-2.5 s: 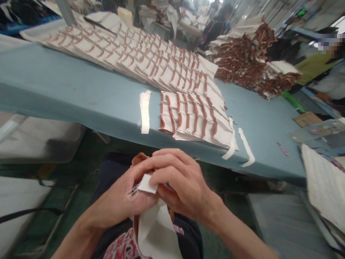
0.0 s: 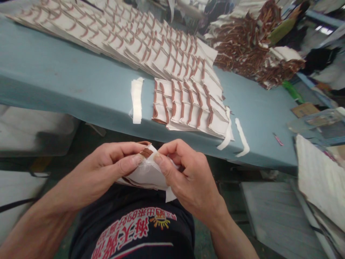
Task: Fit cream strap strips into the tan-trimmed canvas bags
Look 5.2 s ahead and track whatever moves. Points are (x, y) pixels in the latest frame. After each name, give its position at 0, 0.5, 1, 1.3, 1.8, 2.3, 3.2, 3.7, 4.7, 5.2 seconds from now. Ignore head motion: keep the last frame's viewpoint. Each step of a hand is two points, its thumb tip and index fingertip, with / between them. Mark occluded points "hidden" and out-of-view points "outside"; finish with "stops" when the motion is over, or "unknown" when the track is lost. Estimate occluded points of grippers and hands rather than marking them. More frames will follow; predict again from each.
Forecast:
tan-trimmed canvas bag: (144, 171) (141, 172) (133, 169) (129, 159) (126, 165) (140, 177) (117, 184) (133, 181) (131, 182) (138, 188)
cream strap strip: (156, 162) (152, 161) (145, 161) (147, 158) (150, 179) (152, 181) (145, 199) (146, 226) (148, 219) (157, 206)
left hand: (146, 160)/(154, 160) (146, 163)/(156, 157) (133, 157)/(145, 156) (141, 162)/(145, 162) (135, 166)/(145, 169) (139, 168)/(146, 170) (128, 156)/(132, 161) (140, 179)/(142, 191) (125, 177)/(148, 175) (133, 176)/(151, 163)
right hand: (154, 157)/(156, 163) (149, 156)/(153, 161) (144, 154)/(149, 159) (142, 154)/(148, 159) (128, 163)/(146, 164) (134, 168)/(150, 169) (180, 195)/(176, 194) (124, 204)/(143, 173) (129, 208)/(155, 185) (148, 158)/(161, 171)

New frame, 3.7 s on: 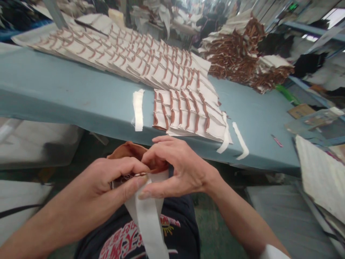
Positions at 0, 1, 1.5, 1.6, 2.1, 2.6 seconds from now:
tan-trimmed canvas bag: (137, 180) (135, 182) (141, 186) (142, 183) (140, 184) (138, 185)
cream strap strip: (149, 219) (151, 214) (158, 201) (156, 207) (153, 217) (142, 215)
left hand: (143, 179)/(145, 190) (129, 179)/(150, 177) (137, 178)/(152, 164) unknown
right hand: (130, 198)/(146, 173) (135, 198)/(156, 184) (150, 157)/(161, 171) (146, 172)/(165, 176) (145, 178)/(163, 186) (147, 173)/(151, 181)

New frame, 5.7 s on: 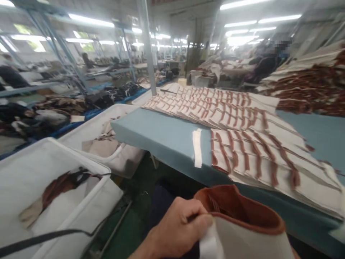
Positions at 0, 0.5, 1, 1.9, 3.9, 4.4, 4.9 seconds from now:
tan-trimmed canvas bag: (243, 227) (109, 130) hidden hidden hidden hidden hidden
cream strap strip: (211, 243) (112, 123) hidden hidden hidden hidden hidden
tan-trimmed canvas bag: (221, 161) (221, 161) (221, 161) (235, 153) (270, 227) (225, 217) (210, 213)
left hand: (208, 213)/(200, 230) (95, 108)/(89, 107) (162, 154)/(160, 157) (225, 149)/(220, 154) unknown

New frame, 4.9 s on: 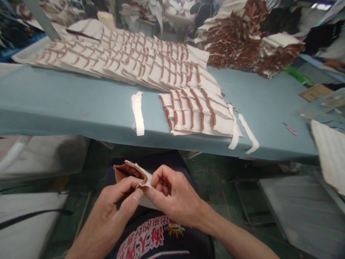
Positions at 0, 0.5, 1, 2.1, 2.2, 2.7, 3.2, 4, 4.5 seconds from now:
tan-trimmed canvas bag: (139, 183) (138, 206) (138, 213) (139, 205) (138, 203) (127, 196) (128, 200) (132, 168) (128, 159)
left hand: (142, 189)/(149, 196) (126, 208)/(133, 213) (123, 206)/(135, 205) (135, 188)/(132, 212) (131, 186)/(131, 207) (120, 196)/(129, 206) (122, 193)/(125, 211) (127, 161)/(128, 175) (126, 144)/(126, 150)
right hand: (141, 191)/(152, 190) (130, 216)/(139, 211) (126, 197)/(131, 205) (131, 176)/(137, 186) (129, 176)/(134, 184) (134, 202)/(139, 204) (132, 207)/(141, 209) (137, 154)/(142, 160) (142, 133)/(141, 134)

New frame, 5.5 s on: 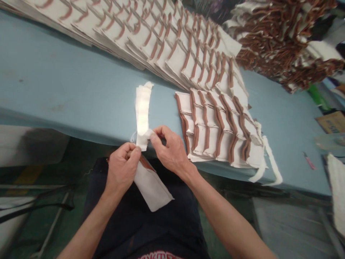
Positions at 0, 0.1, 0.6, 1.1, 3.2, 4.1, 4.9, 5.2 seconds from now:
tan-trimmed canvas bag: (147, 180) (146, 179) (116, 187) (98, 175) hidden outside hidden outside
cream strap strip: (143, 119) (144, 120) (146, 121) (152, 94) hidden outside outside outside
stack of cream strap strips: (142, 117) (142, 117) (139, 119) (141, 121) (148, 124) stops
left hand: (140, 148)/(139, 158) (139, 148)/(138, 159) (133, 139)/(135, 133) (131, 137)/(139, 127) unknown
right hand: (152, 134)/(153, 139) (154, 130)/(154, 135) (153, 121)/(152, 126) (163, 61)/(160, 69) unknown

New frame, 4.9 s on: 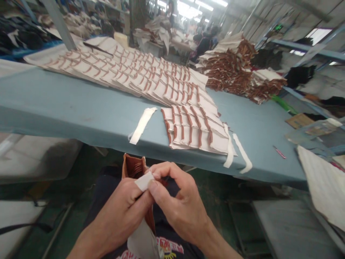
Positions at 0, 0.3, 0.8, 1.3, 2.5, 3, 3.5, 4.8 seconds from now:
tan-trimmed canvas bag: (141, 212) (136, 212) (139, 209) (137, 210) (132, 205) (131, 206) (136, 205) (127, 194)
cream strap strip: (144, 182) (153, 172) (140, 178) (143, 183) (144, 203) (140, 196) (142, 193) (151, 204)
left hand: (163, 188)/(152, 208) (151, 180)/(150, 181) (149, 183)/(148, 189) (144, 186)/(145, 202) (130, 192)/(135, 211) unknown
right hand: (150, 185)/(149, 184) (158, 168)/(157, 174) (149, 179)/(141, 182) (141, 183)/(140, 179) (143, 197)/(148, 210) (143, 190)/(146, 202) (142, 187)/(145, 197) (148, 185)/(150, 184)

